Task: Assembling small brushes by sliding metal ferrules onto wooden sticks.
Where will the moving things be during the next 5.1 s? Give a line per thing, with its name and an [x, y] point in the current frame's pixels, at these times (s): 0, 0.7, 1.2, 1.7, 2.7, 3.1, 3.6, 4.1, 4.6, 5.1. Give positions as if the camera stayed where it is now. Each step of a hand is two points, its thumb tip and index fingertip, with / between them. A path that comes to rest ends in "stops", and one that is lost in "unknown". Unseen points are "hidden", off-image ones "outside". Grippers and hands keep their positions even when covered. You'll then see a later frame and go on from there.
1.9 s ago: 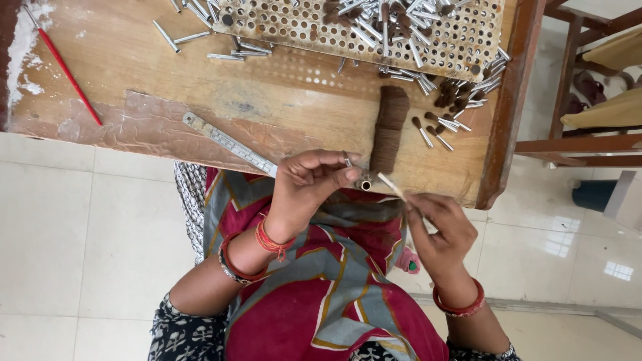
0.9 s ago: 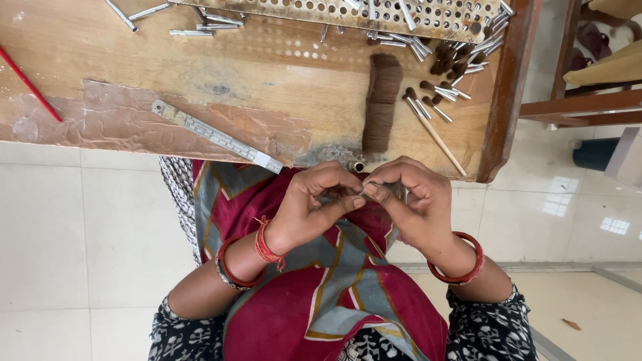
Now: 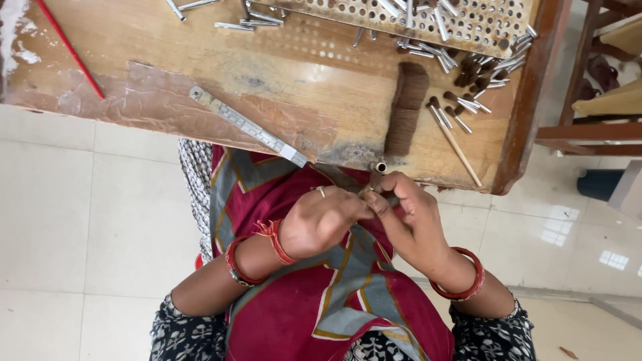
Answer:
silver metal ferrule: [367, 193] [310, 179] [311, 175] [464, 122] [462, 118] [462, 118] [462, 118] [462, 118] hidden hidden
tuft of brown bristles: hidden hidden hidden hidden [406, 165] [405, 173] [399, 173] [391, 181] [387, 201] [379, 195]
left hand: [362, 217]/[361, 205] [270, 173]/[275, 154] [273, 173]/[277, 154] [374, 157]/[377, 143] [398, 154]/[401, 142] [398, 161]/[401, 143] [402, 141]/[397, 127] [375, 191]/[375, 175] [371, 198]/[373, 196] [369, 194]/[372, 196]
right hand: [371, 199]/[375, 195] [321, 187]/[315, 174] [317, 185]/[310, 172] [463, 143]/[466, 131] [407, 174]/[408, 169] [409, 181]/[407, 175] [407, 181]/[403, 169] [398, 186]/[399, 181] [401, 213]/[405, 203] [401, 209]/[402, 198]

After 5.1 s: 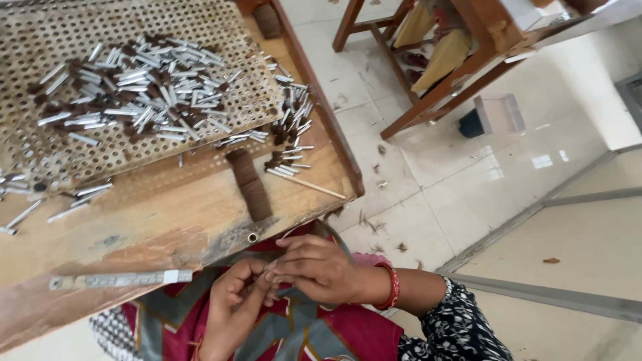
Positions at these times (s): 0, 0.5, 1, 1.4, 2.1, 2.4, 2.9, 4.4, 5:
small brass cup: [253, 238] [253, 238] [258, 243] [250, 248] [254, 245] [252, 253] [266, 257] [254, 245] [254, 245]
tuft of brown bristles: [269, 273] [270, 247] [262, 241] [260, 244] [258, 243] [256, 250] [269, 256] [264, 247] [267, 264]
left hand: [269, 274]/[273, 274] [252, 261]/[236, 245] [253, 253]/[251, 235] [254, 252]/[238, 228] [254, 265]/[216, 222] [248, 270]/[232, 255] [268, 277]/[249, 265] [254, 265]/[246, 253] [260, 270]/[272, 269]
right hand: [285, 275]/[274, 270] [282, 241]/[278, 237] [272, 244]/[265, 235] [271, 255]/[259, 233] [264, 248]/[257, 236] [271, 251]/[260, 239] [280, 255]/[270, 247] [275, 242]/[272, 237] [277, 263]/[273, 259]

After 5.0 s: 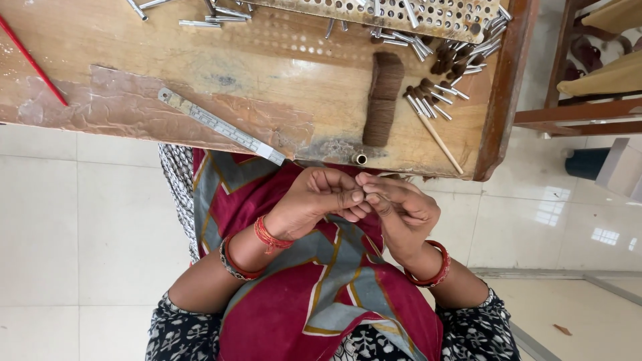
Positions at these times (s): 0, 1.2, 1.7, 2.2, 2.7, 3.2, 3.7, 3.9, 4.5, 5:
silver metal ferrule: hidden hidden hidden hidden [335, 180] [367, 199] [366, 199] [367, 201] [362, 197] [362, 196]
tuft of brown bristles: [363, 191] [353, 198] [365, 201] [368, 203] [357, 189] [380, 187] [371, 195] stops
left hand: [355, 193]/[362, 197] [351, 206]/[352, 207] [145, 17]/[143, 13] outside [326, 188]/[342, 156] [363, 212]/[368, 197] [354, 189]/[355, 184] [353, 189]/[355, 184] stops
right hand: [373, 196]/[372, 190] [369, 210]/[361, 198] [373, 203]/[370, 195] [376, 205]/[374, 197] [370, 199]/[368, 191] [391, 193]/[392, 184] [379, 205]/[383, 197] [378, 205]/[381, 197] [370, 203]/[374, 193] [373, 206]/[371, 189]

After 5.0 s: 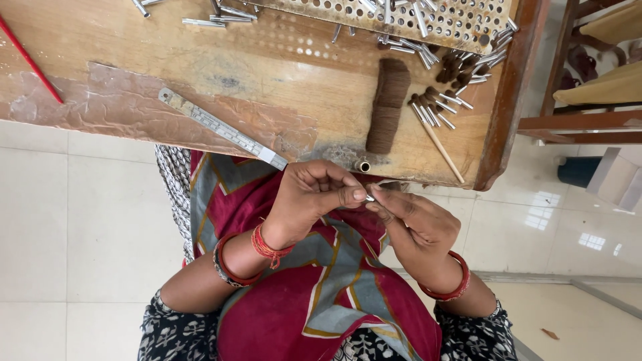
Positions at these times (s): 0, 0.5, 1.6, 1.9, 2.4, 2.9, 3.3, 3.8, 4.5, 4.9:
wooden stick: [440, 146] [440, 146] [440, 146] [440, 146] [439, 142] [383, 179] [381, 178] [430, 142] [435, 139] [435, 139]
silver metal ferrule: [366, 198] [358, 192] [367, 194] [358, 186] [341, 147] [342, 147] [348, 152] [358, 162] [367, 183] [371, 187]
left hand: [356, 192]/[353, 186] [355, 196]/[352, 185] [353, 195]/[350, 187] [354, 192]/[353, 181] [340, 152]/[343, 141] [339, 149]/[340, 138] [348, 158]/[346, 149] [355, 170]/[358, 156] [366, 193]/[364, 182] [368, 198]/[370, 185]
right hand: [377, 207]/[376, 190] [380, 218]/[387, 187] [373, 213]/[383, 187] [370, 196]/[376, 183] [438, 152]/[442, 136] [395, 194]/[394, 181] [391, 195]/[391, 180] [434, 156]/[438, 143] [374, 184]/[376, 178] [379, 182]/[386, 182]

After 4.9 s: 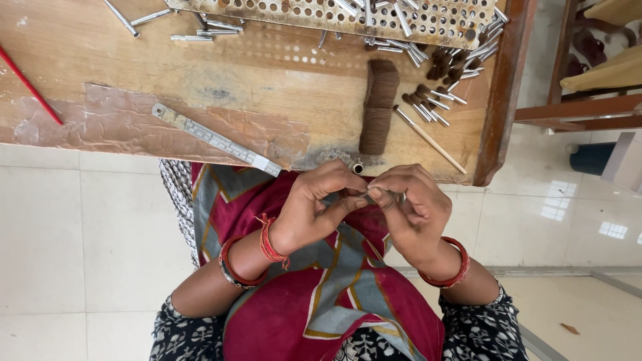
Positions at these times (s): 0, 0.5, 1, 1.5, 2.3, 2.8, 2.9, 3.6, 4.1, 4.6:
silver metal ferrule: [365, 194] [367, 196] [346, 195] [304, 182] [297, 181] [309, 187] [314, 190] [336, 206] [432, 152] [473, 102]
left hand: [364, 204]/[364, 192] [361, 206]/[364, 194] [333, 222]/[334, 211] [255, 181]/[254, 157] [252, 184]/[256, 158] [307, 199]/[307, 187] [311, 201]/[312, 189] [337, 216]/[332, 210] [354, 168]/[360, 156] [376, 138]/[381, 132]
right hand: [373, 188]/[380, 189] [375, 192]/[381, 189] [346, 202]/[351, 198] [310, 192]/[304, 179] [299, 191]/[290, 179] [318, 206]/[326, 200] [329, 202]/[335, 193] [342, 200]/[342, 198] [428, 150]/[427, 147] [407, 183]/[387, 160]

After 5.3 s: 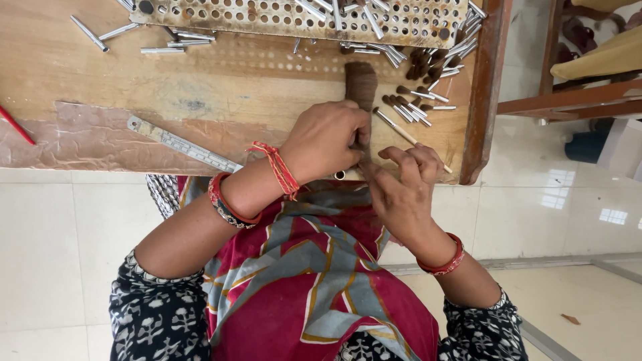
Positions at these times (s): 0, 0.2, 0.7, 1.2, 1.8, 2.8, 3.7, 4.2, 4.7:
tuft of brown bristles: [365, 160] [366, 163] [362, 174] [354, 179] [348, 207] [353, 183] [350, 184] [347, 175] [345, 175]
left hand: [356, 155]/[355, 143] [354, 153]/[356, 143] [357, 144]/[360, 134] [321, 164]/[308, 152] [337, 209]/[338, 203] [331, 185]/[337, 167] [335, 189]/[332, 160] [330, 185]/[328, 159] [339, 184]/[332, 168]
right hand: [368, 175]/[365, 166] [372, 175]/[365, 165] [370, 184]/[363, 176] [364, 186]/[357, 174] [357, 210]/[354, 207] [361, 184]/[360, 176] [349, 199]/[352, 173] [346, 179]/[347, 165] [350, 182]/[346, 166]

